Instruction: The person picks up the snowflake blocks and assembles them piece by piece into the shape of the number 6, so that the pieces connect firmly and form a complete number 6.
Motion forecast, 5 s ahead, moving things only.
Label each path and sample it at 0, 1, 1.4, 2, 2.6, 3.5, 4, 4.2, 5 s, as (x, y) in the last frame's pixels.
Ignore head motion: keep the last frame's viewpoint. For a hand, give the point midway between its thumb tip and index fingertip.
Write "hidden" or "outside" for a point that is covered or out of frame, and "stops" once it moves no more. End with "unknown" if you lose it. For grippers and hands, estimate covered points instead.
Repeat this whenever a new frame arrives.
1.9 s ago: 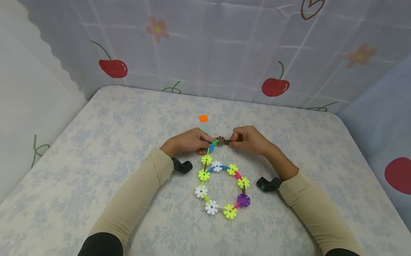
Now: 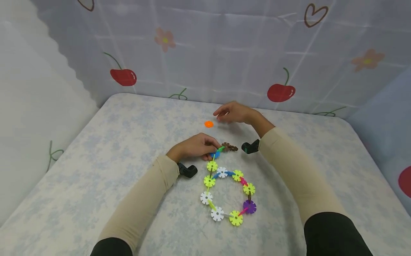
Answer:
orange snowflake block: (209, 124) (222, 125) (237, 134) (239, 148) stops
left hand: (220, 150) (221, 150) (220, 149) (221, 146) (221, 147) (219, 148) (213, 154) stops
right hand: (218, 118) (226, 123) (240, 132) (244, 147) (240, 146) (241, 147) (228, 127) (215, 130) (211, 136)

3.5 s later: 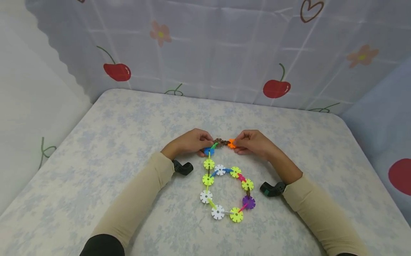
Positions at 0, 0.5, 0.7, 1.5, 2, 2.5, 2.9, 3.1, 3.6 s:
green snowflake block: hidden (203, 135) (203, 135) (204, 135) (230, 127) (246, 147) (243, 145) stops
left hand: (215, 144) (209, 151) (210, 151) (210, 151) (211, 149) (213, 146) stops
right hand: (237, 143) (224, 124) (211, 126) (207, 132) (234, 126) (251, 147) (248, 145) (246, 146) (244, 146)

